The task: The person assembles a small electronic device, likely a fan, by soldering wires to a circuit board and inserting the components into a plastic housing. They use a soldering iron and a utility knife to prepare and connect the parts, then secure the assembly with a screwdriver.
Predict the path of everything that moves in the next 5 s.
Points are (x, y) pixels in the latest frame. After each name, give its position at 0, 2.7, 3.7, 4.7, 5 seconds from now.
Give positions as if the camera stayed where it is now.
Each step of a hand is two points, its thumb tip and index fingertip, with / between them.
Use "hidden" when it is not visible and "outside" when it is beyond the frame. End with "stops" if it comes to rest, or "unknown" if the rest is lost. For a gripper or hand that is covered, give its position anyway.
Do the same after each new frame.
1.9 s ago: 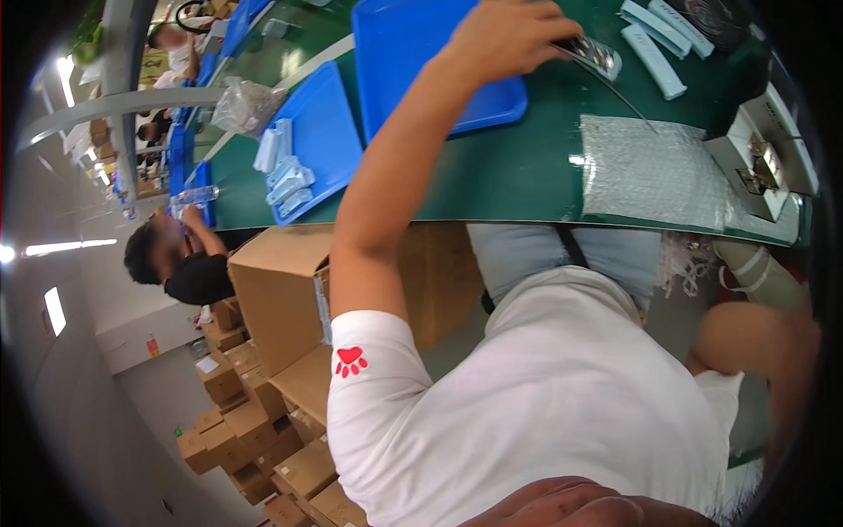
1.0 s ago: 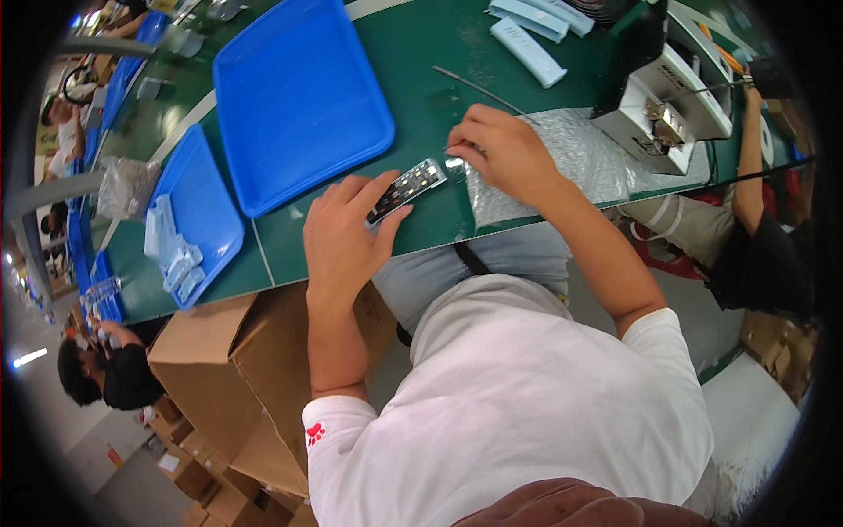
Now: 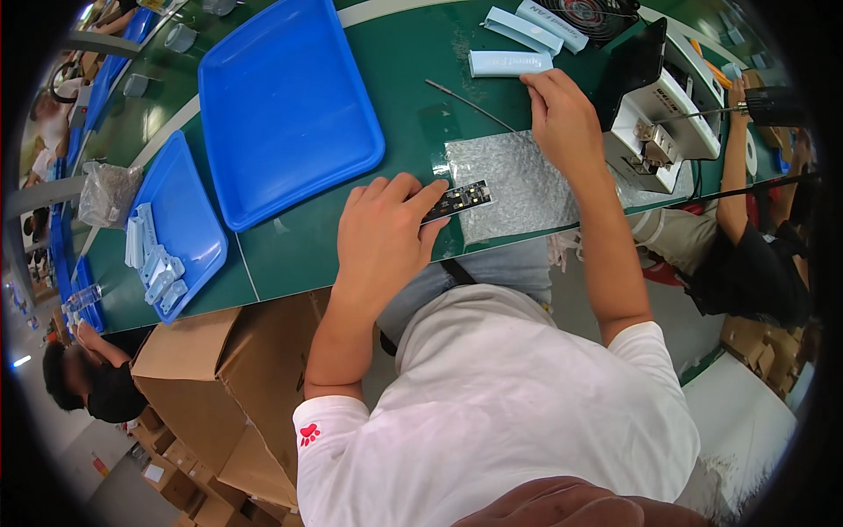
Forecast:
light blue handheld fan with exposed circuit board: (445, 204) (489, 186) (488, 185) (493, 190) (484, 180)
black electric screwdriver: (773, 105) (681, 132) hidden (743, 204) (770, 184)
light blue Speed FAN handle cover: (510, 63) hidden hidden (501, 47) (501, 47)
left hand: (442, 219)/(442, 186) (534, 191)/(540, 163) (528, 175)/(524, 170) (524, 186)/(527, 186) (522, 178)/(527, 167)

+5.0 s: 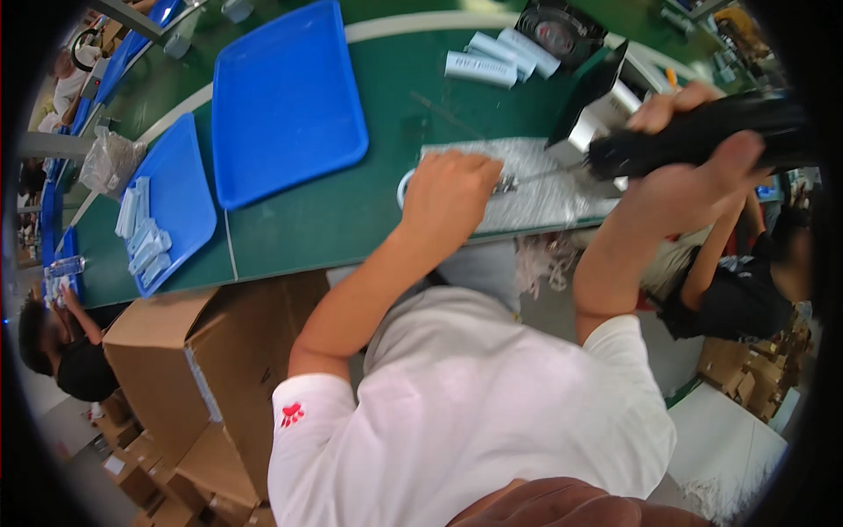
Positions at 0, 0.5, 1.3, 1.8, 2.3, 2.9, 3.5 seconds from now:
black electric screwdriver: (692, 136) (755, 150) (689, 141) (607, 112) (547, 98) (584, 93) (581, 108)
left hand: (491, 183)/(495, 173) (521, 182)/(526, 167) (482, 124)/(486, 108) (460, 211)/(460, 175) (457, 204)/(456, 178) stops

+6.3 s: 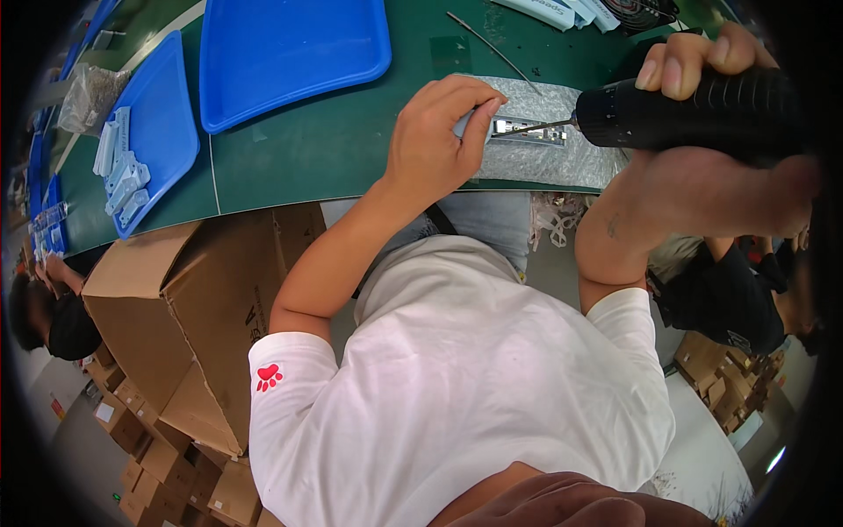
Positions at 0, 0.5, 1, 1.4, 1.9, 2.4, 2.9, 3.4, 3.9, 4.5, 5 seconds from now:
light blue handheld fan with exposed circuit board: (503, 129) (504, 128) (506, 128) (494, 126) (494, 126) (494, 126) (490, 122) (508, 23) (523, 21) (515, 14) (515, 14)
left hand: (492, 102)/(498, 101) (492, 103)/(499, 100) (507, 113)/(525, 99) (498, 93)/(506, 78) (521, 71)/(525, 63) (481, 74)/(471, 51) (467, 152)/(461, 80) (428, 83)/(385, 13) (339, 109)/(338, 92) (363, 125)/(357, 105) (356, 114)/(341, 90)

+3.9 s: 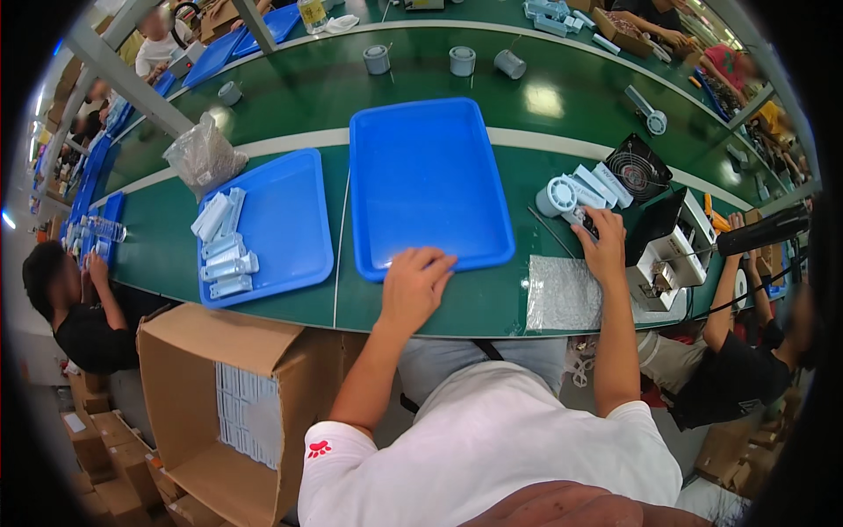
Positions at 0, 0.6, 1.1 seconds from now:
light blue cylindrical fan head: (510, 63) (515, 66) (492, 67)
left hand: (449, 270)/(452, 258) (465, 286)/(465, 271) (463, 277)/(457, 258)
right hand: (574, 230)/(583, 209) (509, 76)/(524, 53) (491, 86)/(495, 53)

